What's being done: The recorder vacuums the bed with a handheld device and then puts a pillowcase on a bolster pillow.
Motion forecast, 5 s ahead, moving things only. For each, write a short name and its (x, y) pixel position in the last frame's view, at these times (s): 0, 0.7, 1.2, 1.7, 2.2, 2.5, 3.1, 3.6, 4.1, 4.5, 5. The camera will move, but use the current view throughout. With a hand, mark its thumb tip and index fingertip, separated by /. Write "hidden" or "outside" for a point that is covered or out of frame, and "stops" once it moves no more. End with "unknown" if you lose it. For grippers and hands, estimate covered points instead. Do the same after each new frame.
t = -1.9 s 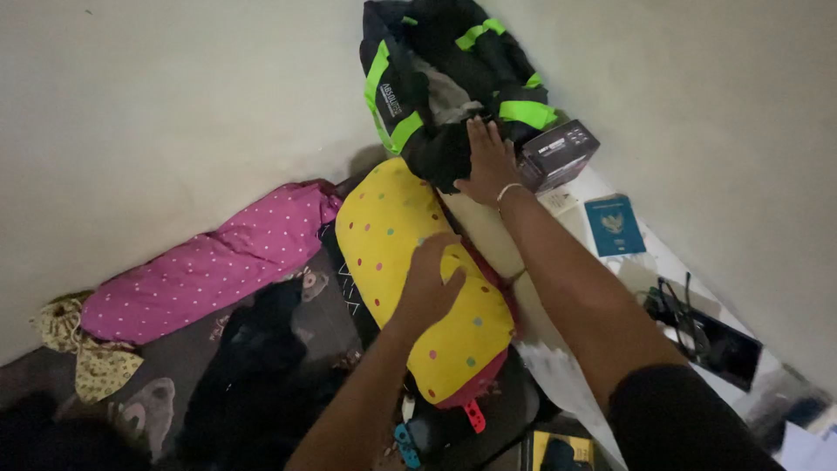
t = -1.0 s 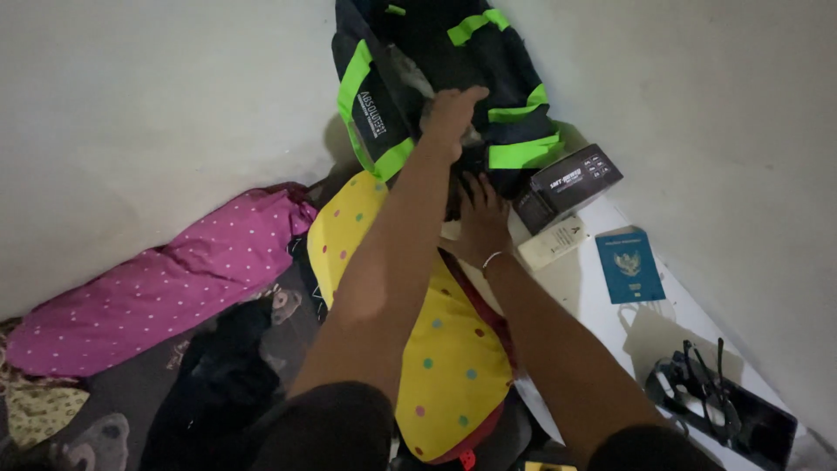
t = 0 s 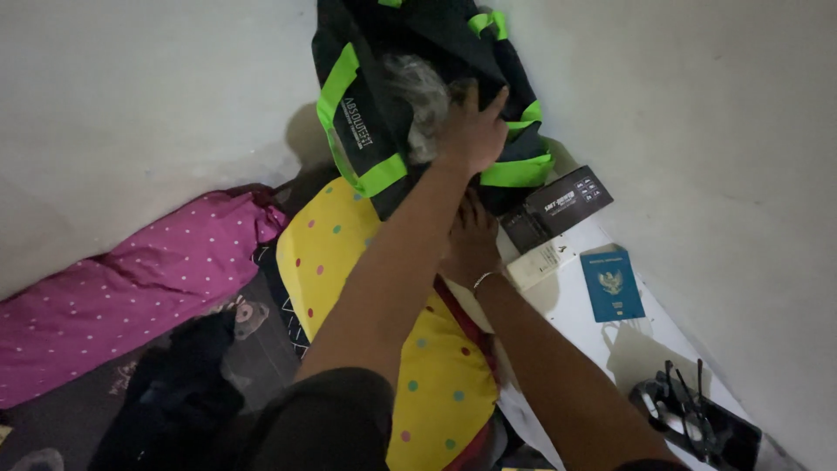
notebooks in clear plastic bag: (421, 102) (421, 102) (421, 102) (417, 104) (417, 97) (413, 85) (402, 126) (406, 120) (402, 155) (407, 140) (405, 192)
left hand: (504, 121)/(504, 85) (434, 129)/(432, 125) (433, 62)/(439, 46) (412, 163)/(420, 108) (416, 136)/(424, 113) (403, 124)/(420, 104) (383, 183)/(398, 164) (346, 167)/(358, 146) (346, 149)/(349, 162) (379, 137)/(388, 147) (331, 196)/(349, 193)

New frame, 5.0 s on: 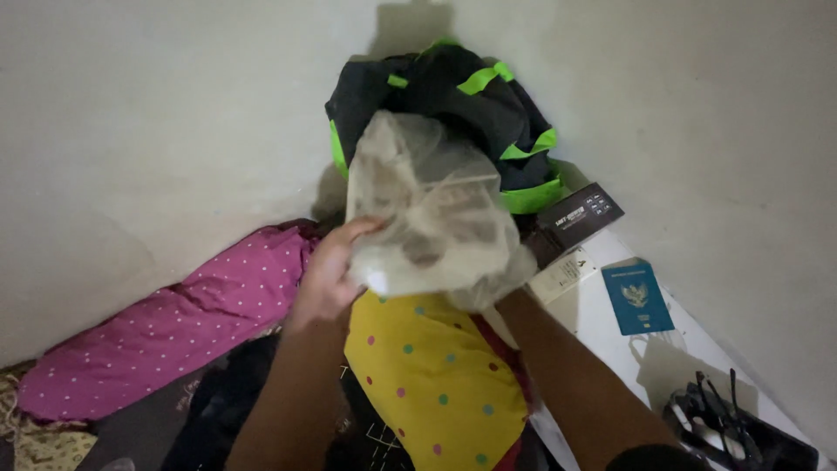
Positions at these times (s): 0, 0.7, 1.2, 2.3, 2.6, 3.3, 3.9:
notebooks in clear plastic bag: (432, 216) (342, 375) (353, 448) outside outside outside outside
left hand: (368, 223)/(383, 220) (310, 460)/(310, 444) outside outside outside outside outside
right hand: (453, 268)/(478, 211) (445, 283)/(473, 218) (448, 282)/(479, 220) outside outside outside outside

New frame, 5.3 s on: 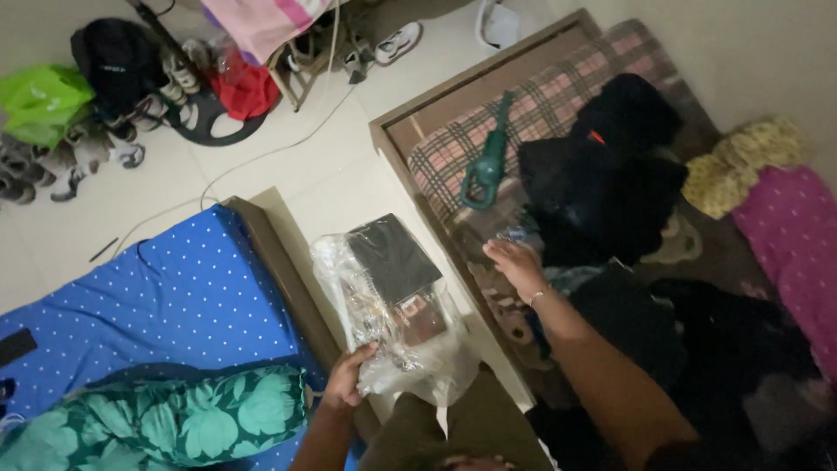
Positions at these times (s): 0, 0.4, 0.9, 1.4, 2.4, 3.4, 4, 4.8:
notebooks in clear plastic bag: (395, 311) (399, 283) (382, 303) (389, 453) outside outside outside (451, 469)
dark green handheld vacuum: (489, 160) (489, 160) (465, 168) (360, 376) outside outside outside outside
left hand: (373, 344)/(386, 341) (380, 313)/(393, 310) (380, 338)/(385, 325) outside/(406, 469) outside outside outside (464, 458)/(459, 453)
right hand: (488, 246)/(488, 242) (459, 198)/(474, 187) (467, 178)/(469, 191) (360, 359)/(382, 351) outside outside outside outside

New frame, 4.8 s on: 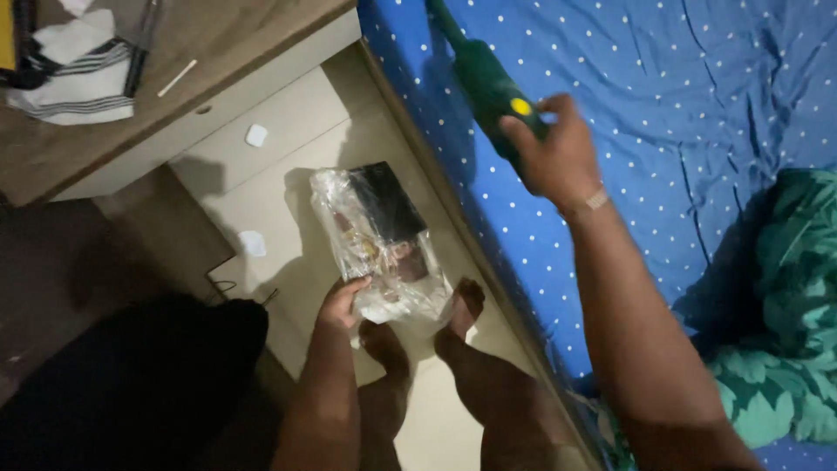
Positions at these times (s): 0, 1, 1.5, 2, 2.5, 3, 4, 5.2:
notebooks in clear plastic bag: (382, 243) (369, 216) (466, 180) stops
dark green handheld vacuum: (489, 85) (460, 49) (575, 108) outside outside outside outside hidden
left hand: (367, 279)/(371, 267) (358, 216)/(332, 218) (494, 193)/(478, 157) (484, 114)/(464, 60) (488, 108)/(462, 61) (488, 109)/(463, 62) (475, 110)/(460, 63) (483, 105)/(463, 57)
right hand: (510, 121)/(544, 109) (474, 100)/(507, 95) (582, 155)/(609, 145) outside (687, 32)/(715, 30) (695, 5)/(723, 3) outside unknown

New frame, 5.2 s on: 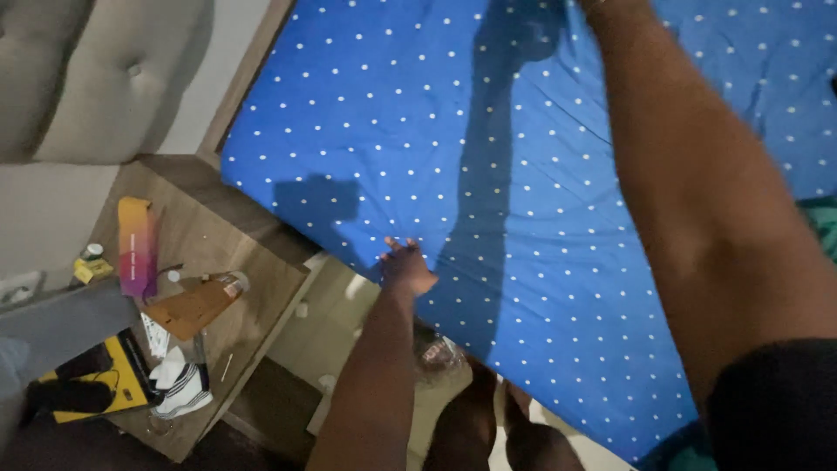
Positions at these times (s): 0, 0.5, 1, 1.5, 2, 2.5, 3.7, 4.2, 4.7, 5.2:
dark green handheld vacuum: hidden hidden hidden (715, 279) (793, 238) (815, 229) (707, 382) (666, 394) (653, 409) outside
left hand: (433, 276)/(406, 236) (427, 274)/(404, 237) (421, 271)/(400, 234) (484, 316)/(455, 281) (542, 383)/(547, 344) (541, 383)/(541, 344) (528, 382)/(533, 350) (520, 417)/(523, 367) (494, 372)/(488, 349) (718, 463)/(713, 422)

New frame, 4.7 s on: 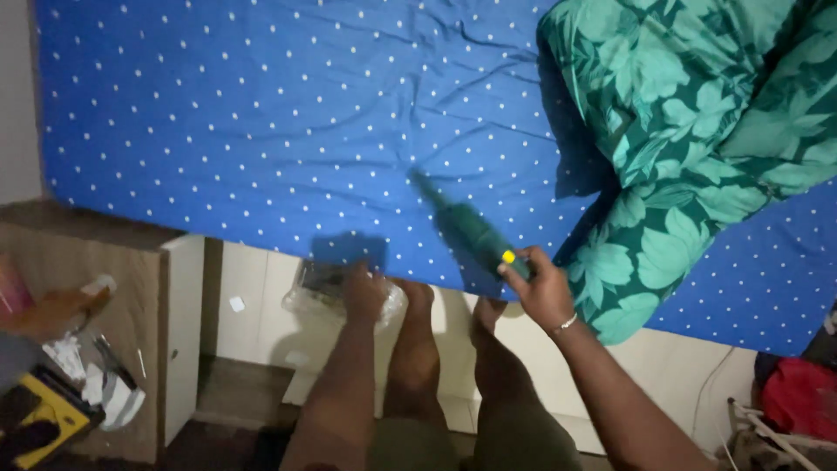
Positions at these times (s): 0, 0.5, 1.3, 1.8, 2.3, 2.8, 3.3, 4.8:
dark green handheld vacuum: (469, 230) (545, 300) (625, 302) (747, 277) (710, 285) (759, 211) (752, 207) (662, 135)
green floral bolster: (700, 203) (700, 203) outside (770, 279) stops
green floral pillow: (654, 79) (654, 79) (654, 79) (654, 79) (637, 107) (516, 220) (559, 219) (491, 278)
left hand: (381, 272)/(370, 256) (542, 252)/(528, 221) outside (673, 199)/(700, 141) (573, 174)/(572, 158) (457, 325)/(456, 303) (636, 230)/(658, 203) (588, 340)/(575, 330)
right hand: (499, 272)/(516, 258) (547, 351)/(563, 342) (647, 371)/(653, 367) (738, 311)/(746, 310) (715, 318)/(728, 318) (753, 242)/(769, 247) (743, 245)/(763, 250) (660, 174)/(680, 168)

